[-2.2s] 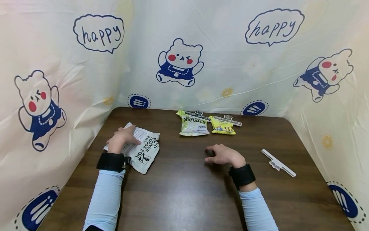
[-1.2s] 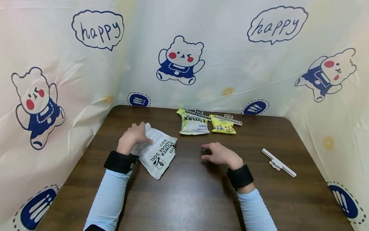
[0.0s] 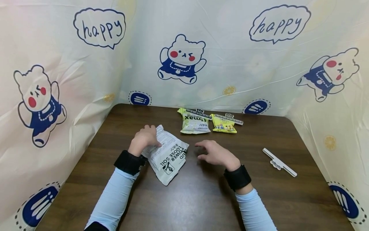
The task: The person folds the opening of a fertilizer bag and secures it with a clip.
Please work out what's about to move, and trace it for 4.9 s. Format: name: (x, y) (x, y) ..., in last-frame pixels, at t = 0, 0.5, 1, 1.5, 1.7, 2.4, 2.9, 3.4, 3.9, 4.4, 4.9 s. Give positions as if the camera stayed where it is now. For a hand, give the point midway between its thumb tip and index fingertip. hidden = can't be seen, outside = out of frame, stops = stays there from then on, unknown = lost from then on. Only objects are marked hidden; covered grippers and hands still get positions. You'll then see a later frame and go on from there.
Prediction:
black and white fertilizer bag: (165, 154) (172, 158) (177, 162) (181, 166) (179, 168) (179, 171) (179, 173) (176, 173) (175, 169) (183, 158) (186, 151)
left hand: (151, 138) (160, 141) (168, 143) (171, 145) (174, 148) (173, 150) (178, 156) (185, 180) (182, 188) (175, 167) (174, 144)
right hand: (191, 152) (190, 156) (194, 168) (197, 170) (196, 175) (193, 180) (196, 174) (191, 170) (190, 162) (193, 154) (198, 145)

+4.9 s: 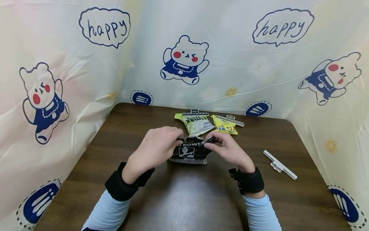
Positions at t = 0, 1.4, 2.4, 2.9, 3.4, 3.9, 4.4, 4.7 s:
left hand: (176, 143) (193, 142) stops
right hand: (200, 145) (202, 137) (202, 145) stops

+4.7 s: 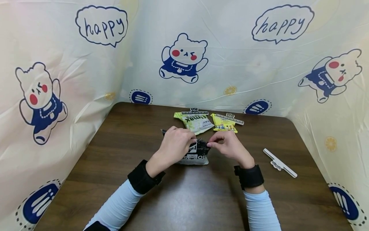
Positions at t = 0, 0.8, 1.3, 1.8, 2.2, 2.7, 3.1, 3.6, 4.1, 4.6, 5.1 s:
long white bag clip: (280, 163) (280, 163) (280, 163) (280, 163) (280, 163) (280, 163) (280, 163) (280, 163) (278, 164) (273, 162) (265, 157)
right hand: (203, 145) (196, 144) (194, 142) (193, 142) (194, 143) (201, 144) (201, 143) (226, 142) (260, 155) (255, 153) (254, 154)

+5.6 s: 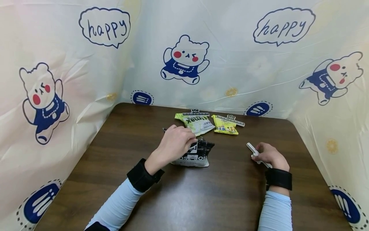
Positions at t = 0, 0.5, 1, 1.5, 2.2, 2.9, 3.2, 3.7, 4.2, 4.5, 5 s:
long white bag clip: (260, 157) (251, 155) (248, 156) (245, 157) (237, 149) (229, 145) (226, 144) (221, 144) (217, 144) (213, 145) (213, 145)
right hand: (250, 155) (241, 155) (238, 154) (240, 152) (231, 145) (225, 142) (222, 142) (217, 143) (213, 144) (209, 144) (209, 145)

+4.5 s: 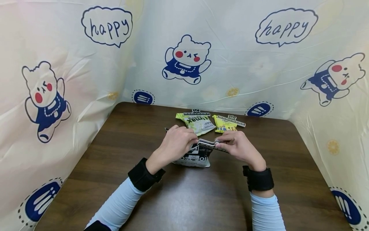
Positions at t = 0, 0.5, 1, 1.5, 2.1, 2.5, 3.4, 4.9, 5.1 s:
long white bag clip: (215, 145) (215, 145) (214, 145) (212, 145) (209, 144) (208, 143) (206, 141) stops
left hand: (192, 141) (191, 143) (188, 142) (190, 143) (184, 139) (185, 140) (182, 138) (187, 135) (187, 139)
right hand: (210, 144) (210, 145) (210, 144) (207, 144) (207, 144) (205, 144) (201, 141) stops

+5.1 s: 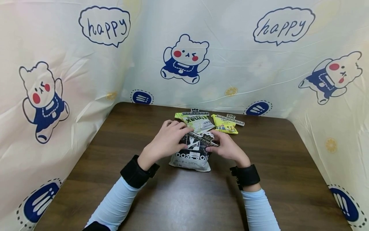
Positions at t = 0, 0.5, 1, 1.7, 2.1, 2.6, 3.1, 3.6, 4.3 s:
black and white fertilizer bag: (190, 153) (188, 162) (188, 163) (187, 162) (181, 161) (176, 160) (176, 160) (170, 156) (167, 153)
long white bag clip: (203, 140) (199, 144) (199, 147) (198, 149) (191, 146) (185, 144) (185, 145) (179, 140) (175, 138)
left hand: (186, 139) (183, 146) (196, 167) (193, 175) (187, 172) (184, 170) (184, 171) (180, 164) (176, 161)
right hand: (200, 143) (196, 147) (195, 148) (207, 142) stops

